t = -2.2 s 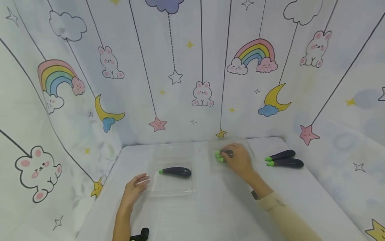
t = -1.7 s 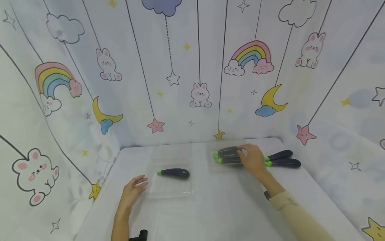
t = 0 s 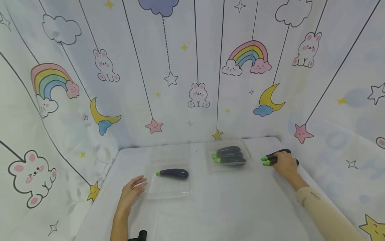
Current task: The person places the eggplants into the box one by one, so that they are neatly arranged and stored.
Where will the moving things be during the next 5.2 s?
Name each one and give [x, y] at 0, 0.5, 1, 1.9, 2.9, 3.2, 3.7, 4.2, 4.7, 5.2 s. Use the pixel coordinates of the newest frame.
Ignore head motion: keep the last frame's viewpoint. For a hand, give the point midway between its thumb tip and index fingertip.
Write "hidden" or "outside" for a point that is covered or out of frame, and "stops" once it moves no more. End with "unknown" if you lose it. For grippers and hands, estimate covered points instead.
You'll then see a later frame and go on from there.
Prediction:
dark purple eggplant with green stem: [282, 162] [282, 162] [280, 160] [275, 152] [259, 147] [253, 147] [241, 148] [230, 149] [220, 152] [212, 154]
right hand: [279, 161] [280, 162] [280, 161] [273, 151] [257, 147] [251, 146] [240, 147] [229, 149] [219, 152] [211, 154]

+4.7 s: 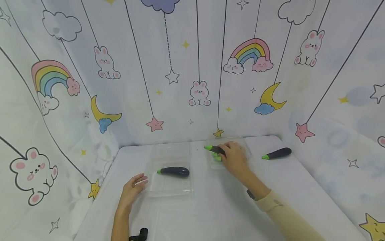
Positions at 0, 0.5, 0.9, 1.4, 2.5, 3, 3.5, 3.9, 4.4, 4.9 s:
dark purple eggplant with green stem: [222, 151] [214, 152] [206, 155] [194, 159] [175, 167] [169, 172] [170, 178] [171, 179] stops
right hand: [220, 151] [212, 152] [204, 155] [192, 159] [173, 167] [169, 172] [170, 177] [173, 178] [174, 177] [183, 168]

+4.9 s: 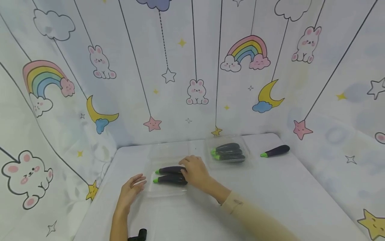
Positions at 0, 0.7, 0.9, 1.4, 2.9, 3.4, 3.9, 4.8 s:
dark purple eggplant with green stem: [276, 151] [276, 151] [276, 151] [276, 151] [276, 152] [276, 152] [279, 153] [271, 143]
right hand: [181, 168] [204, 156] [213, 152] [233, 148] [273, 151] [272, 153] [274, 152] [266, 140]

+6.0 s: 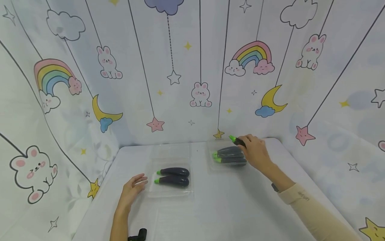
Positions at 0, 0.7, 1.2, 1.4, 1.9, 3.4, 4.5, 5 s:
dark purple eggplant with green stem: [246, 144] [227, 149] [212, 152] [206, 155] [191, 160] [169, 178] [171, 187] [171, 187]
right hand: [240, 143] [221, 149] [206, 151] [200, 153] [186, 159] [162, 176] [163, 188] [165, 183]

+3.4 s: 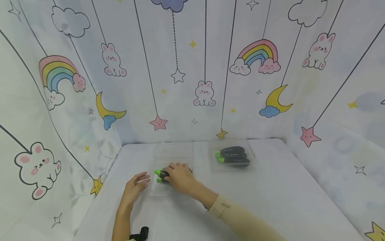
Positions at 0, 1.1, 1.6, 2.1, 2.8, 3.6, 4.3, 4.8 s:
dark purple eggplant with green stem: [171, 177] [173, 186] stops
left hand: [147, 178] [147, 178] [147, 178] [146, 172] [148, 160] stops
right hand: [165, 175] [166, 187] [168, 182] [185, 159] [196, 158] [193, 159] stops

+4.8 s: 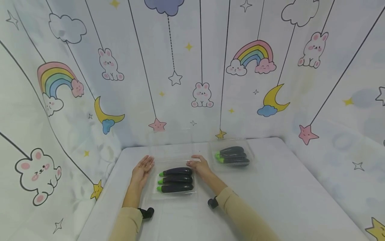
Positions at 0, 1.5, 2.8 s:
left hand: [149, 161] [148, 162] [148, 189]
right hand: [192, 160] [200, 167] [198, 189]

